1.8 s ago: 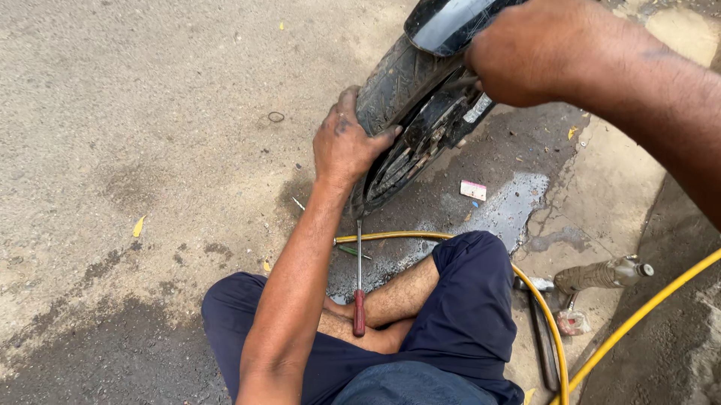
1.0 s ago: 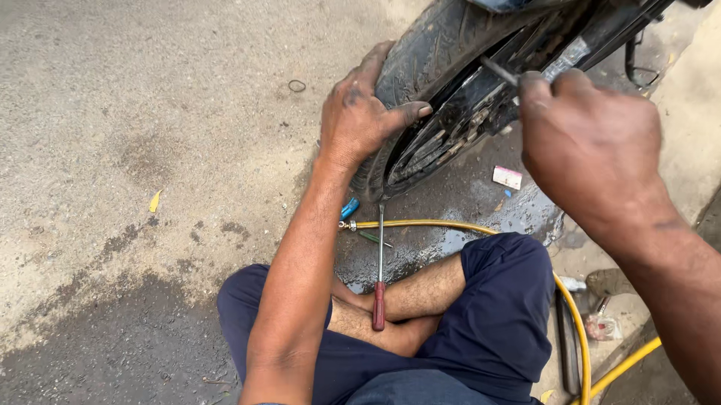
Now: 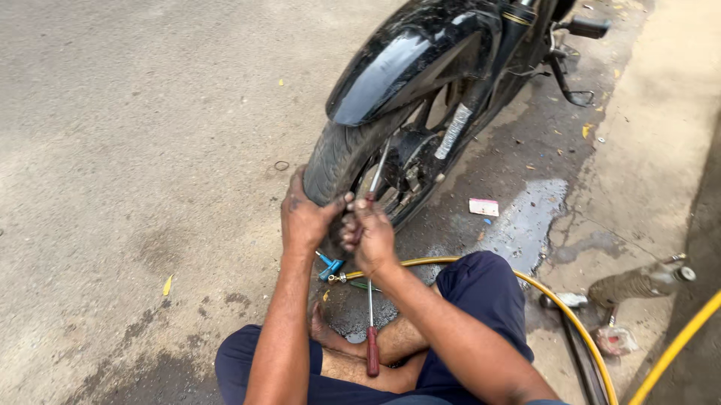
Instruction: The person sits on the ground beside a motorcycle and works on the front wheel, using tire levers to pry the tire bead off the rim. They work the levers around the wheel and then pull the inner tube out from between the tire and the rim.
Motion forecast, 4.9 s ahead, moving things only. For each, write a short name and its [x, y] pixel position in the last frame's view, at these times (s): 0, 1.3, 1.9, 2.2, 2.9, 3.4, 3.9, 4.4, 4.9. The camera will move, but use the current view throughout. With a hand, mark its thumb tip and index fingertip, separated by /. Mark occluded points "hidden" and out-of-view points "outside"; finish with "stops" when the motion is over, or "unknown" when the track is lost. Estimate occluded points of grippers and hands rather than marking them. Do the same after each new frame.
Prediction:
short red-handled tire lever: [371, 194] hidden [362, 253] [377, 304] [349, 303] stops
motorcycle front wheel with black tire: [394, 152] [349, 204] [382, 162] [395, 152] [389, 134] [383, 141] [390, 154] [388, 161] [388, 159]
left hand: [351, 196]/[302, 166] [362, 183]/[326, 150] [325, 155]/[298, 134] [298, 138]/[287, 126] [278, 89]/[295, 103] [277, 124]/[277, 128] [326, 202]/[279, 221] [336, 209]/[298, 229] [343, 224]/[304, 239]
right hand: [360, 207]/[357, 213] [381, 171]/[382, 165] [359, 257]/[359, 250] [368, 266]/[380, 249] [337, 119]/[347, 105] [342, 120]/[353, 122] [344, 153]/[354, 146] [377, 244]/[378, 212] [379, 249]/[384, 230]

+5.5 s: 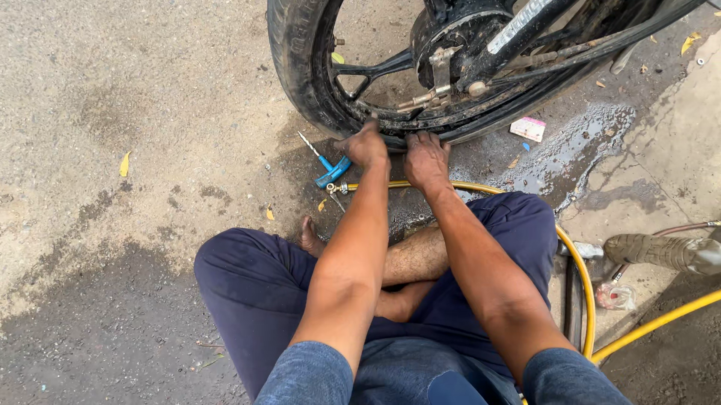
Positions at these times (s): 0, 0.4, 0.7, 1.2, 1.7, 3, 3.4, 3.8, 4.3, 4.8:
short red-handled tire lever: [342, 208] [342, 208] [342, 208] [327, 214] [314, 219] [248, 187] stops
long red-handled tire lever: [372, 233] [372, 233] [372, 233] [372, 233] [345, 208] [283, 191] stops
motorcycle front wheel with black tire: [456, 39] [451, 51] [451, 50] [440, 86] [445, 92] [445, 92] [445, 92] [445, 92] [418, 126] [436, 88]
left hand: [371, 110]/[349, 125] [376, 133]/[340, 135] [375, 130]/[339, 136] [383, 130]/[354, 140] [341, 207]/[345, 197] [358, 184]/[354, 155] [393, 182]/[382, 144] [408, 180]/[402, 146] [413, 158]/[416, 128] [412, 151]/[406, 125]
right hand: [405, 152]/[407, 137] [401, 160]/[398, 144] [390, 163]/[400, 148] [439, 165]/[446, 159] [415, 232]/[416, 220] [515, 311]/[514, 267] [539, 144]/[576, 128] [446, 173]/[464, 147] [437, 146]/[447, 114] [428, 150]/[437, 125]

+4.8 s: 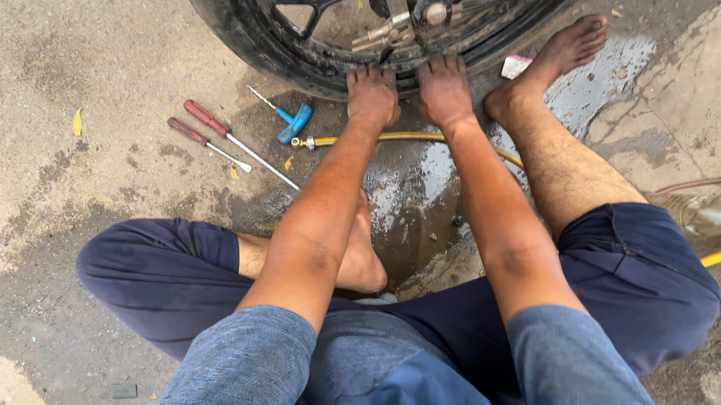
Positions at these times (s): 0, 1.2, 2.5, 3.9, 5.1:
motorcycle front wheel with black tire: [394, 17] outside outside outside outside
left hand: [391, 99]/[385, 69] [406, 99]/[405, 91] [401, 109]/[401, 95] [401, 100]/[401, 90] [401, 110]/[399, 87]
right hand: [409, 98]/[419, 68] [425, 97]/[425, 88] [413, 107]/[417, 86] [409, 88]/[417, 88] [413, 88]/[417, 75]

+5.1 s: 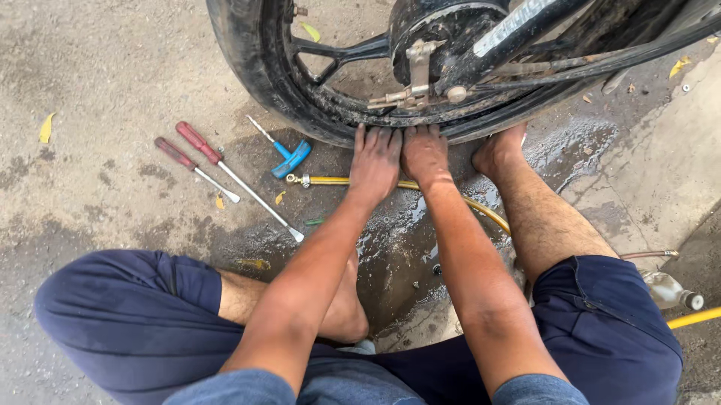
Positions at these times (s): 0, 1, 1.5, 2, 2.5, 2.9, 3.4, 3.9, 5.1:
motorcycle front wheel with black tire: [439, 39] [451, 32] [456, 26] [460, 24] [470, 9] [464, 22] outside outside outside
dark gray rubber inner tube: hidden hidden hidden hidden hidden hidden hidden [412, 120] [409, 139]
left hand: [394, 158]/[395, 136] [386, 127]/[388, 136] [385, 126]/[381, 130] [386, 122]/[378, 129] [390, 116]/[389, 126] [387, 117]/[387, 138] [401, 114]/[405, 102] [401, 123]/[404, 114] [403, 145]/[402, 130]
right hand: [407, 138]/[411, 126] [405, 149]/[410, 133] [399, 161]/[409, 134] [398, 156]/[408, 133] [401, 121]/[410, 119] [407, 107]/[412, 103] [435, 101]/[442, 109] [414, 105]/[404, 121] [431, 115]/[416, 142]

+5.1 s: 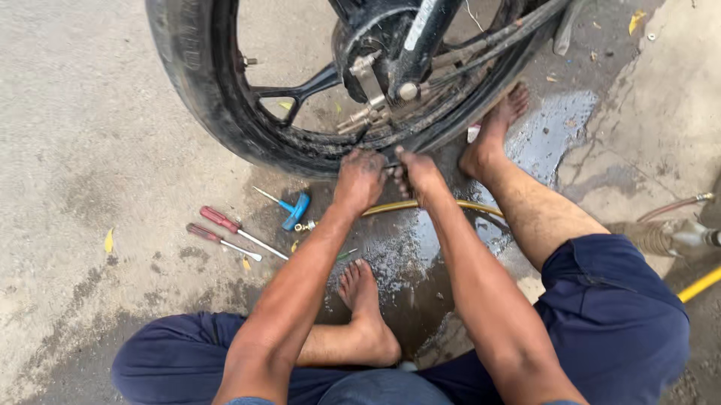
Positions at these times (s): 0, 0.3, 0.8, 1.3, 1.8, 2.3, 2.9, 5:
dark gray rubber inner tube: [391, 166] [395, 156] [388, 173] [346, 148] [361, 147] [401, 150] [333, 170] [414, 153]
left hand: [387, 172]/[382, 161] [393, 177]/[381, 163] [364, 193]/[355, 175] [303, 175]/[248, 139] [259, 47]/outside [254, 71]/[186, 30] [211, 13]/outside [225, 33]/[173, 6]
right hand: [402, 140]/[398, 167] [401, 127]/[401, 152] [405, 153]/[401, 173] [372, 164]/[383, 123] [383, 167]/[395, 152] [431, 183]/[443, 142] [320, 189]/[346, 167] [418, 230]/[415, 216]

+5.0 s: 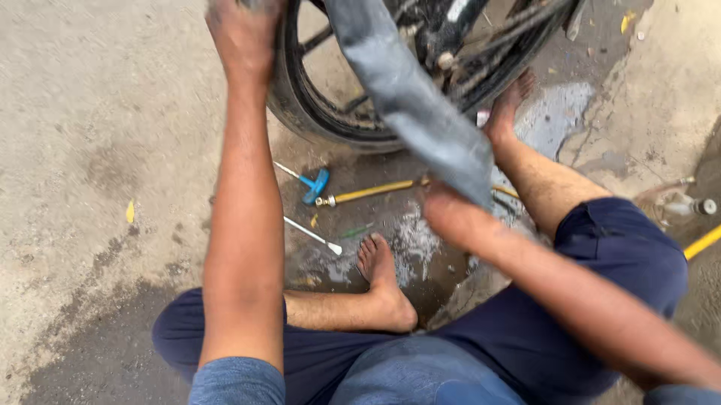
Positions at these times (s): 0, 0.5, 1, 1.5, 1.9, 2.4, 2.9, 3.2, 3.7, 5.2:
motorcycle front wheel with black tire: [417, 34] [408, 19] [425, 27] [417, 15] [423, 24] [408, 42] [407, 17] [403, 32] [384, 41] [364, 60]
dark gray rubber inner tube: [434, 129] [403, 127] [403, 127] [456, 96] [468, 88] [530, 116] [410, 124] [375, 119] [384, 129] [400, 133]
left hand: [273, 4]/outside [290, 99]/[258, 83] [376, 19]/outside [356, 60]/[262, 2] [357, 41]/[262, 2] [332, 51]/[241, 6] [305, 129]/[266, 109] [322, 143]/[264, 126] [306, 160]/[262, 129] [284, 149]/[247, 157]
right hand: [436, 202]/[431, 190] [410, 223]/[420, 188] [382, 223]/[387, 191] [367, 155]/[372, 122] [398, 149]/[402, 135] [442, 194]/[445, 167] [390, 149]/[428, 72] [373, 108]/[398, 58] [422, 100]/[433, 82] [466, 67]/[488, 58]

